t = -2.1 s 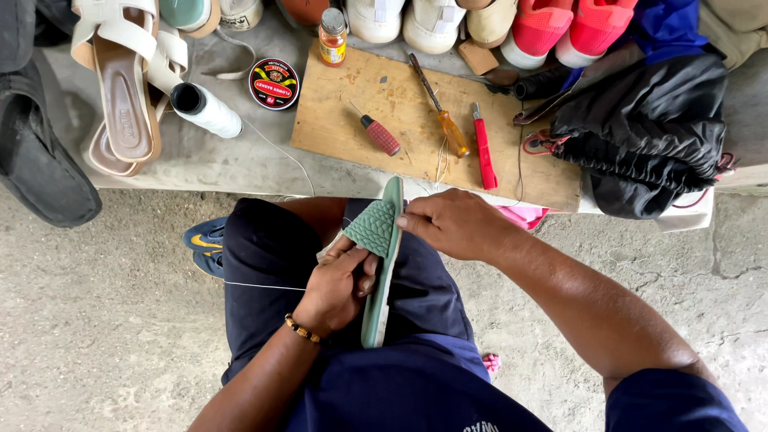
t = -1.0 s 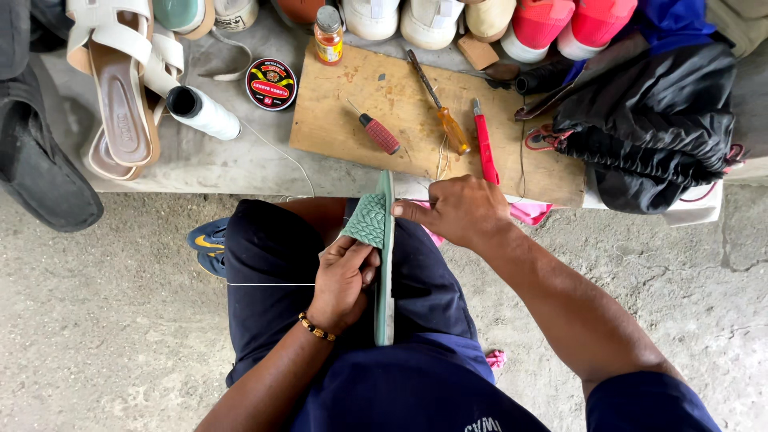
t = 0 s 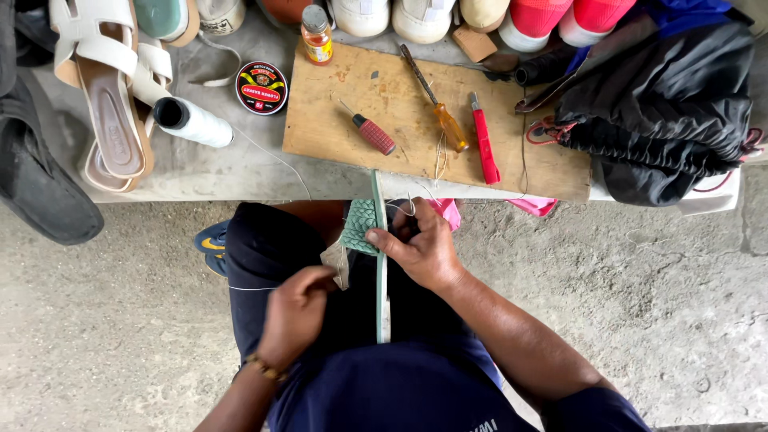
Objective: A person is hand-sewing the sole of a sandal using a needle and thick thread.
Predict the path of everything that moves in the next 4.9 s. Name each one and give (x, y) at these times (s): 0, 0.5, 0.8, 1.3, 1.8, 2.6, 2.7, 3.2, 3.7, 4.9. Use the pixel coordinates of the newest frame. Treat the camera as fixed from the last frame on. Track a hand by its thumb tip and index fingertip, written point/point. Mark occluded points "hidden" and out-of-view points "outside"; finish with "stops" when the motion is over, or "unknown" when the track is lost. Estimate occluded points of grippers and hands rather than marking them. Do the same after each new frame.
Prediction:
sewing awl with dark wooden handle: (409, 224) (412, 212) (405, 198) (429, 211) (479, 242) (430, 235) (441, 240) (398, 201) (401, 205) (396, 230)
thick white sewing thread: (254, 289) (268, 276) (270, 274) (268, 277) (271, 281) (264, 288) (267, 288) (258, 283) (240, 280) (259, 222)
left hand: (316, 294)/(338, 274) (383, 263)/(344, 203) (384, 262)/(339, 203) (383, 263)/(337, 206) (385, 262)/(338, 209) (382, 263)/(342, 247) (383, 263)/(342, 247) (333, 263)/(318, 292) (314, 253)/(311, 251) (356, 233)/(355, 214)
right hand: (370, 232)/(403, 233) (410, 213)/(403, 207) (411, 201)/(402, 193) (415, 212)/(406, 203) (470, 208)/(450, 197) (417, 197)/(392, 195) (439, 189)/(438, 216) (370, 220)/(407, 201) (373, 224)/(394, 197) (418, 247)/(401, 229)

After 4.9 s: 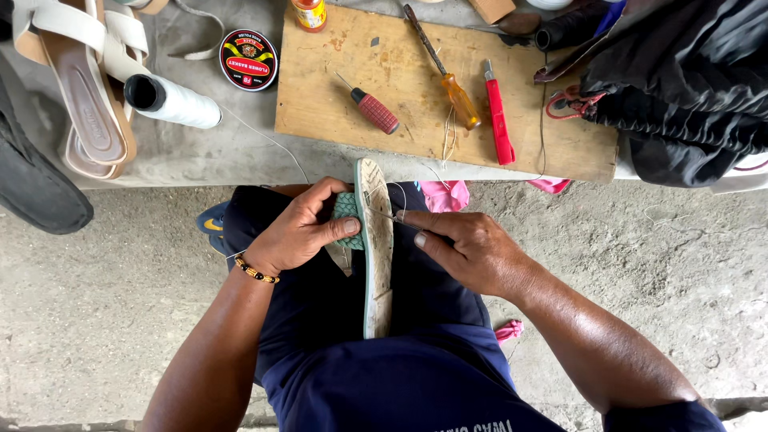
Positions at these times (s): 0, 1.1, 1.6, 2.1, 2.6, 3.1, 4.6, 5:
mint green woven sandal: (374, 246) (385, 241) (382, 237) (382, 247) (385, 242) (382, 244) (383, 255) (391, 255)
sewing awl with dark wooden handle: (400, 220) (408, 212) (431, 201) (431, 215) (431, 209) (402, 213) hidden hidden
thick white sewing thread: (236, 254) (236, 254) (236, 254) (224, 305) (266, 273) (266, 276) (291, 260) (264, 273)
left hand: (357, 222)/(356, 201) (386, 219)/(382, 202) (354, 216)/(333, 163) (277, 338)/(288, 326) (365, 232)/(375, 221) (368, 239)/(373, 241) (240, 287)/(262, 271) (389, 271)/(351, 211)
right hand: (424, 238)/(404, 218) (441, 216)/(409, 207) (433, 206)/(409, 166) (425, 218)/(434, 215) (428, 210)/(432, 207) (399, 212)/(394, 211) (371, 233)/(409, 234) (403, 216)/(404, 222)

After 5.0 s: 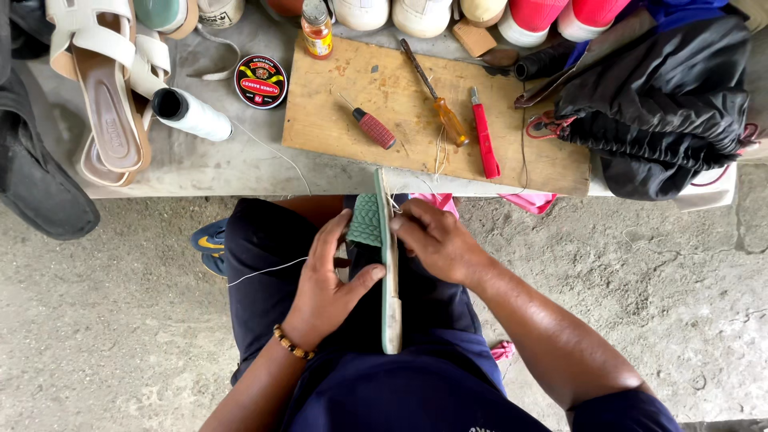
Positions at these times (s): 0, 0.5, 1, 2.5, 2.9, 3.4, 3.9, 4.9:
sewing awl with dark wooden handle: hidden hidden (414, 210) hidden (404, 210) (483, 239) (443, 255) (411, 214)
left hand: (385, 271)/(350, 215) (381, 271)/(344, 215) (380, 271)/(342, 217) (381, 272)/(338, 221) (379, 271)/(338, 221) (378, 273)/(342, 238) (381, 277)/(354, 260) (358, 251)/(355, 258)
right hand: (397, 222)/(398, 229) (421, 207)/(413, 195) (429, 213)/(418, 208) (414, 205)/(413, 205) (407, 213)/(404, 208) (477, 193)/(462, 175) (446, 202)/(452, 235) (396, 226)/(398, 205)

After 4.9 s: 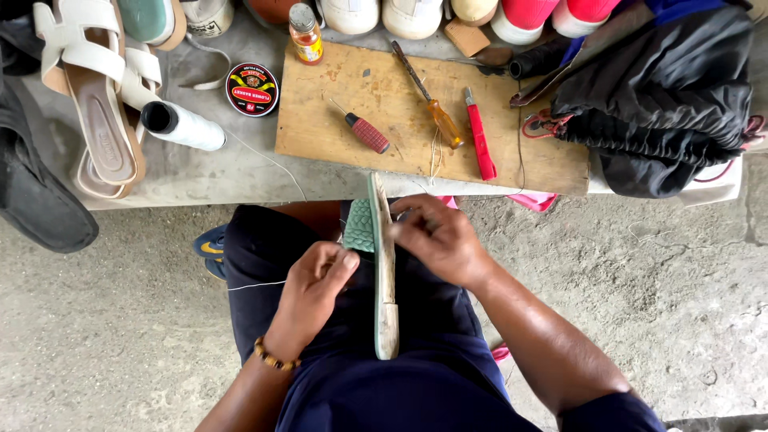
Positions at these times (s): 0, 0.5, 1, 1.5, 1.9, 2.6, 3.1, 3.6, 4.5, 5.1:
mint green woven sandal: (383, 262) (372, 261) (366, 258) (362, 259) (362, 259) (375, 257) (379, 255) (384, 268) (378, 267) (370, 267)
sewing awl with dark wooden handle: (406, 217) (432, 224) (406, 240) (397, 235) (394, 239) (404, 228) hidden hidden (390, 218) (400, 216)
left hand: (353, 256)/(350, 263) (372, 272)/(364, 250) (355, 221)/(349, 240) (346, 235)/(333, 253) (343, 236)/(332, 252) (376, 242)/(369, 246) (385, 243)/(379, 244) (369, 261)/(372, 267) (356, 251)/(367, 246) (356, 257)/(363, 251)
right hand: (391, 230)/(393, 209) (427, 229)/(412, 219) (419, 253)/(401, 230) (407, 248)/(388, 227) (406, 251)/(386, 232) (434, 239)/(403, 225) (420, 232)/(391, 222) (428, 230)/(402, 222) (388, 229)/(397, 235) (378, 222)/(423, 230)

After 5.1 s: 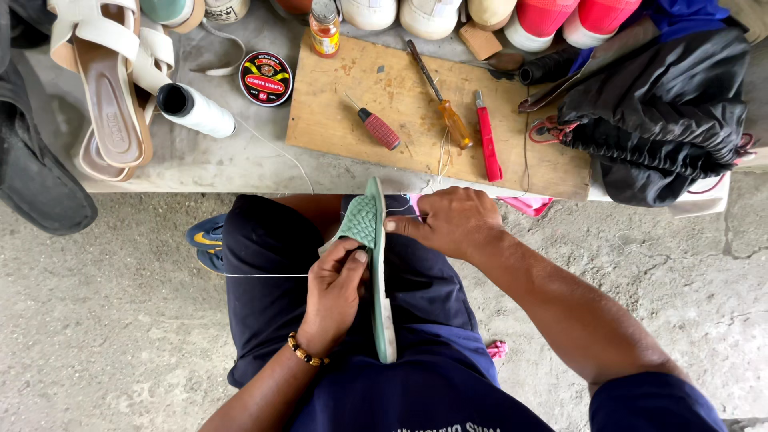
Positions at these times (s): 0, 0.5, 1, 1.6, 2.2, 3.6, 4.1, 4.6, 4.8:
mint green woven sandal: (377, 264) (367, 260) (374, 272) (378, 271) (382, 271) (384, 269) (393, 266) (402, 263) (371, 256)
sewing awl with dark wooden handle: (409, 215) (452, 230) (393, 237) (400, 237) (414, 227) (420, 226) (479, 248) (426, 254) (506, 228)
thick white sewing thread: (268, 275) (263, 272) (267, 276) (255, 264) (266, 266) (268, 266) (278, 266) (294, 276) (272, 282)
left hand: (363, 253)/(370, 248) (363, 253)/(353, 243) (347, 253)/(358, 248) (354, 278)/(323, 226) (381, 283)/(346, 216) (385, 282)/(350, 216) (388, 283)/(353, 218) (378, 319)/(369, 305) (335, 341)/(330, 317)
right hand: (387, 219)/(430, 229) (461, 184)/(446, 210) (362, 259)/(385, 248) (379, 249)/(390, 251) (418, 229)/(404, 221) (423, 224)/(413, 218) (484, 221)/(457, 208) (439, 261)/(426, 252) (534, 195)/(518, 194)

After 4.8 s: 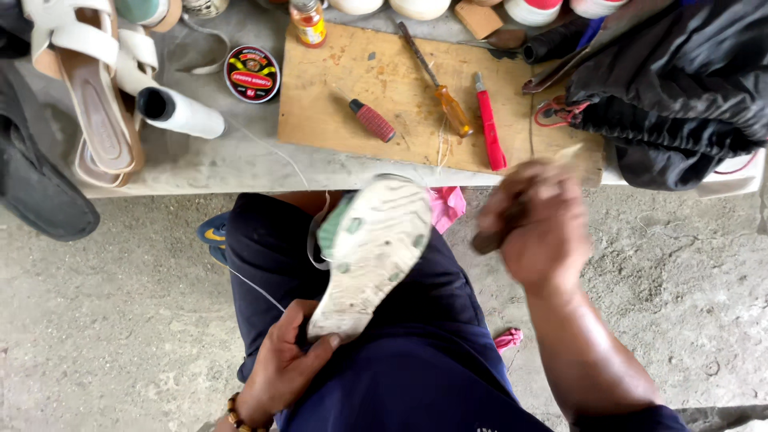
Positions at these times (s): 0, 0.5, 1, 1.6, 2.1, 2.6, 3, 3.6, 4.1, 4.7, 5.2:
mint green woven sandal: (371, 251) (358, 237) (363, 239) (370, 244) (368, 244) (366, 242) (366, 242) (378, 248) (399, 252) (390, 249) (391, 245)
sewing awl with dark wooden handle: (506, 222) (400, 213) (388, 215) (392, 220) (437, 263) (383, 219) (386, 220) (406, 234) (426, 245) (415, 244) (413, 237)
thick white sewing thread: (258, 288) (267, 290) (258, 258) (273, 265) (276, 268) (254, 256) (327, 268) (284, 250) (301, 262) (249, 304) (286, 269)
left hand: (336, 339)/(331, 314) (375, 332)/(350, 306) (389, 269)/(331, 226) (378, 262)/(348, 231) (382, 269)/(368, 259) (308, 266)/(320, 257) (315, 281)/(312, 304) (224, 269)/(232, 278) (263, 290)/(250, 275) (347, 304)/(337, 277) (380, 227)/(381, 260)
right hand: (535, 186)/(518, 184) (375, 230)/(374, 198) (368, 210)/(363, 203) (365, 236)/(389, 221) (436, 223)/(442, 253) (350, 234)/(383, 218) (356, 234)/(392, 222) (375, 242)/(400, 238) (406, 245)/(427, 255) (395, 244)/(418, 254) (388, 239)/(404, 254)

